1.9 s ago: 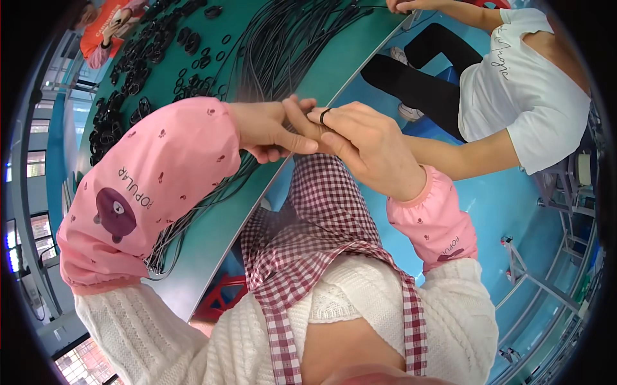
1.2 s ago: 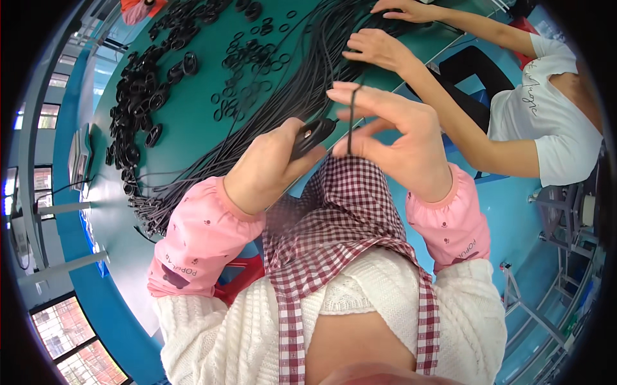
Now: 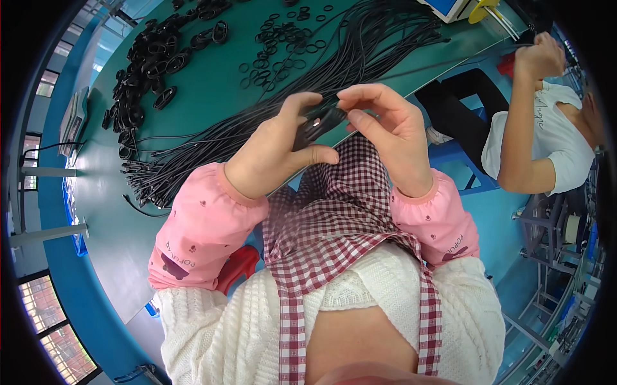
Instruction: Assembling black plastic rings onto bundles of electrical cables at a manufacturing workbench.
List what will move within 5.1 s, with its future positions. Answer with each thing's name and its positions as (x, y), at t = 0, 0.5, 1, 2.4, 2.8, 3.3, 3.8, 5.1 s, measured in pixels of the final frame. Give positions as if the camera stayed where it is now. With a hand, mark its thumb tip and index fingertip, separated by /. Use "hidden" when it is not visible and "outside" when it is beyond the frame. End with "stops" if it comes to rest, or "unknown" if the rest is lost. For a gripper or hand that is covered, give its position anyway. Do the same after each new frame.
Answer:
coiled black cable: (320, 121) (326, 124) (325, 134) (306, 122) (302, 121) (312, 129) (317, 129) (333, 127)
black elastic ring: (316, 119) (319, 129) (322, 134) (305, 124) (298, 124) (309, 129) (315, 131) (331, 128)
left hand: (337, 154)/(322, 98) (312, 136)/(306, 100) (288, 115)/(329, 117) (283, 102)/(317, 113) (270, 100)/(312, 111) (275, 103)/(329, 119) (316, 153)/(317, 117) (313, 138)/(317, 114)
right hand: (353, 114)/(346, 93) (339, 117)/(322, 99) (338, 115)/(320, 104) (332, 142)/(333, 135) (330, 151)/(326, 130) (322, 138)/(318, 105) (338, 132)/(328, 103) (352, 135)/(341, 104)

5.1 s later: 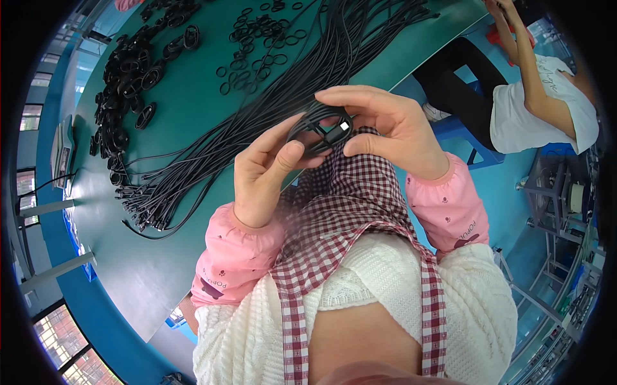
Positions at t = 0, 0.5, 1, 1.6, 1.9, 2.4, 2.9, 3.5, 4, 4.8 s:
coiled black cable: (321, 130) (317, 131) (200, 93) hidden hidden hidden hidden hidden hidden hidden
black elastic ring: hidden hidden hidden hidden hidden (223, 77) (218, 82) (194, 79) (263, 79) (460, 135)
black elastic ring: hidden hidden hidden hidden hidden (219, 87) (214, 78) (192, 82) (184, 85) (184, 85)
left hand: (300, 144)/(303, 115) (288, 139)/(303, 119) (182, 95)/(188, 90) (149, 96)/(150, 84) (230, 83)/(232, 79) (218, 80)/(220, 80) (203, 74)/(207, 74) (187, 81)/(191, 78) (224, 91)/(224, 73) (418, 138)/(417, 95)
right hand: (343, 136)/(327, 104) (335, 135)/(319, 99) (314, 89)/(302, 68) (219, 77)/(220, 76) (243, 81)/(241, 80) (235, 76)/(237, 70) (225, 82)/(223, 88) (201, 72)/(205, 75) (223, 93)/(225, 93) (463, 149)/(456, 125)

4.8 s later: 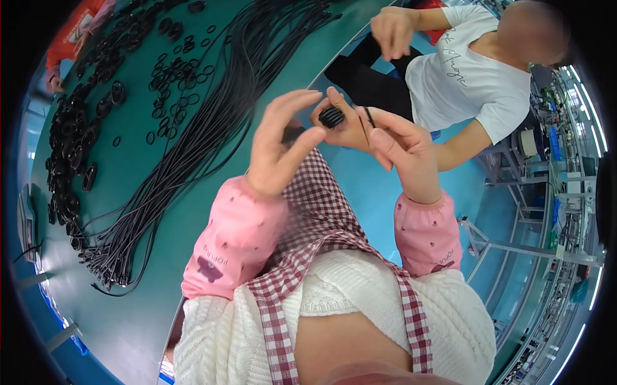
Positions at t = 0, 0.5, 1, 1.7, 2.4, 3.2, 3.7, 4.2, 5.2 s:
coiled black cable: (331, 116) (331, 116) (314, 134) (327, 113) (258, 137) (86, 174) (87, 148) hidden hidden
black elastic ring: (367, 121) (331, 132) (301, 142) (326, 114) (261, 135) hidden hidden hidden hidden
black elastic ring: (150, 138) (150, 138) (150, 138) (150, 138) (150, 138) (150, 138) (150, 136) (150, 135) (216, 177)
left hand: (325, 137)/(315, 98) (276, 129)/(283, 146) (286, 117)/(294, 128) (293, 114)/(299, 111) (236, 135)/(264, 121) (78, 162)/(80, 157) (81, 155)/(87, 150) (81, 157)/(88, 155) (209, 167)/(212, 163)
right hand: (373, 133)/(362, 113) (359, 153)/(346, 145) (328, 139)/(325, 120) (330, 135)/(327, 106) (260, 159)/(255, 121) (183, 129)/(185, 117) (164, 141)/(163, 140) (150, 135)/(154, 128) (237, 218)/(228, 214)

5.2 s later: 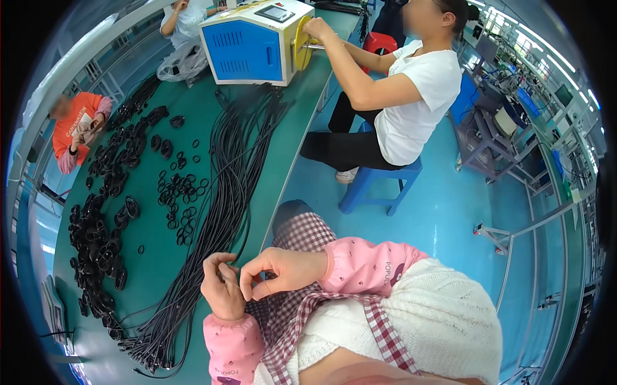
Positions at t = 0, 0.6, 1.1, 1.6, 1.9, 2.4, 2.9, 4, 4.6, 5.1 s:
black elastic ring: (234, 270) (258, 274) (250, 268) (242, 262) (257, 271) (251, 271) (253, 273) (289, 263) (297, 207) (279, 201)
coiled black cable: hidden hidden hidden hidden hidden hidden hidden (367, 84) (367, 84) (281, 204)
left hand: (227, 264)/(229, 261) (261, 273)/(256, 268) (213, 282)/(214, 275) (255, 270)/(251, 257) (253, 275)/(257, 275) (239, 279)/(246, 288) (243, 281)/(250, 289) (270, 272)/(273, 280) (261, 210)/(270, 218) (266, 204)/(274, 205)
right hand: (257, 298)/(250, 297) (264, 270)/(265, 274) (274, 273)/(265, 275) (264, 276)/(234, 258) (274, 277)/(252, 271) (262, 270)/(255, 266) (264, 273)/(257, 270) (311, 260)/(308, 257) (317, 197)/(317, 196) (291, 196)/(286, 190)

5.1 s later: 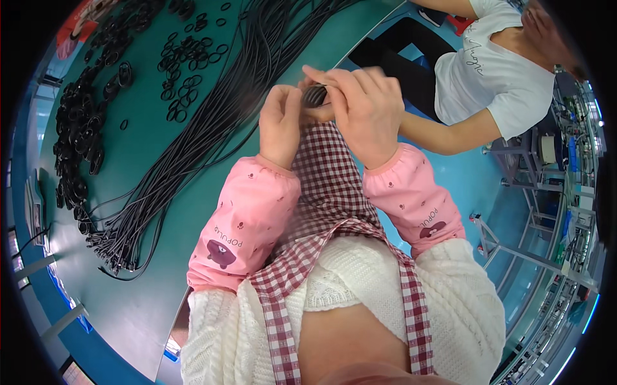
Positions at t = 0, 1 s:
coiled black cable: (314, 96) (339, 87)
left hand: (294, 90)/(302, 94) (333, 58)/(353, 65)
right hand: (333, 90)/(330, 81) (349, 81)/(338, 52)

